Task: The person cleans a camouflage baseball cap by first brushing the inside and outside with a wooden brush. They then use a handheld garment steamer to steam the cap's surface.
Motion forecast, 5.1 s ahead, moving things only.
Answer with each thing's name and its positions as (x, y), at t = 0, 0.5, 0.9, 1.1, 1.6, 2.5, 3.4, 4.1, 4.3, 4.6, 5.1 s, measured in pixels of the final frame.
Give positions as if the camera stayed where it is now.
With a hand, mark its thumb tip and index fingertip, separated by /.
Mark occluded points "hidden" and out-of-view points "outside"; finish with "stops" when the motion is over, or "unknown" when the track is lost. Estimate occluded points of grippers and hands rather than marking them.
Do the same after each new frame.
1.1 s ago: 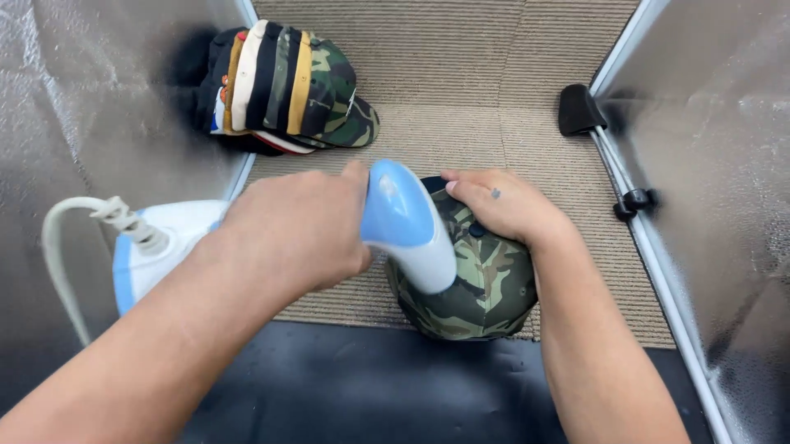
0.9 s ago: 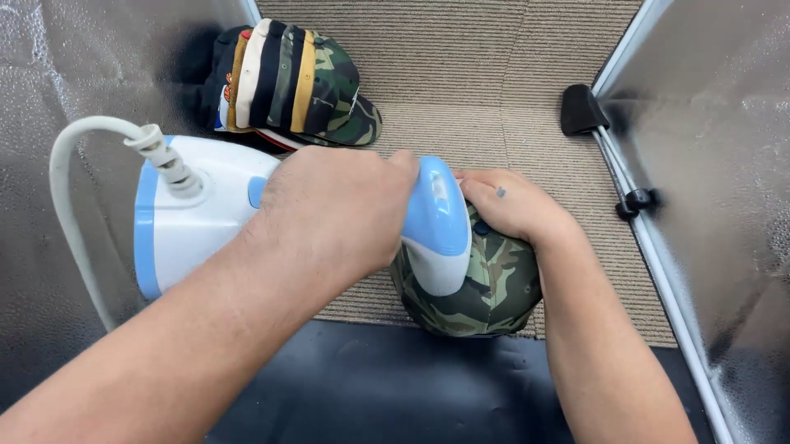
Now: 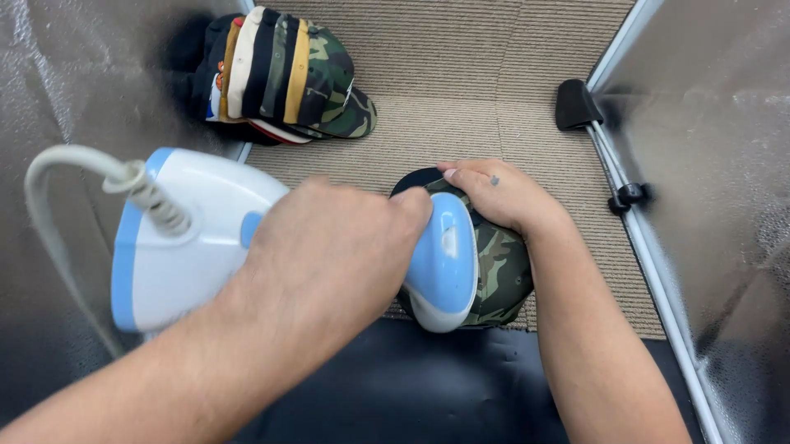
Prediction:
white and blue handheld garment steamer: (284, 244) (333, 271) (273, 330) (338, 346) (326, 336) (294, 288) (361, 344) (306, 272) (345, 244) (364, 306) (323, 332)
camouflage baseball cap with black brim: (484, 257) (453, 211) (472, 251) (464, 246) (459, 247) (461, 251) (461, 246) (462, 247) (464, 248) (469, 260) (457, 248)
left hand: (366, 238)/(389, 229) (440, 263)/(446, 251) (353, 285)/(362, 282) (352, 356)/(317, 312) (361, 303)/(354, 297) (345, 264)/(330, 234) (363, 372)/(329, 345) (317, 219)/(329, 231) (355, 202)/(357, 203) (366, 260)/(401, 274) (351, 357)/(333, 304)
right hand: (450, 172)/(437, 170) (452, 171)/(437, 171) (451, 173)/(440, 169) (449, 169)/(438, 167) (451, 169)/(440, 167) (452, 168)/(437, 171) (451, 169)/(440, 170) (535, 206)/(543, 187) (533, 277)/(550, 241) (528, 225)/(497, 221) (459, 170)/(457, 161)

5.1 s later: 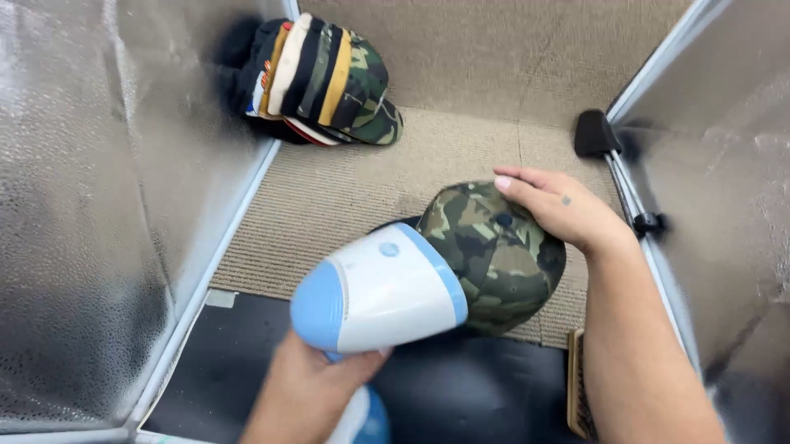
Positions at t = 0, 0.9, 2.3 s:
white and blue handheld garment steamer: (358, 323) (350, 256) (361, 199)
camouflage baseball cap with black brim: (488, 257) (504, 289) (468, 276)
left hand: (386, 349)/(368, 297) (397, 232)/(413, 221) (424, 211)/(419, 168)
right hand: (500, 181)/(493, 174) (496, 188)/(485, 179) (497, 181)/(478, 181)

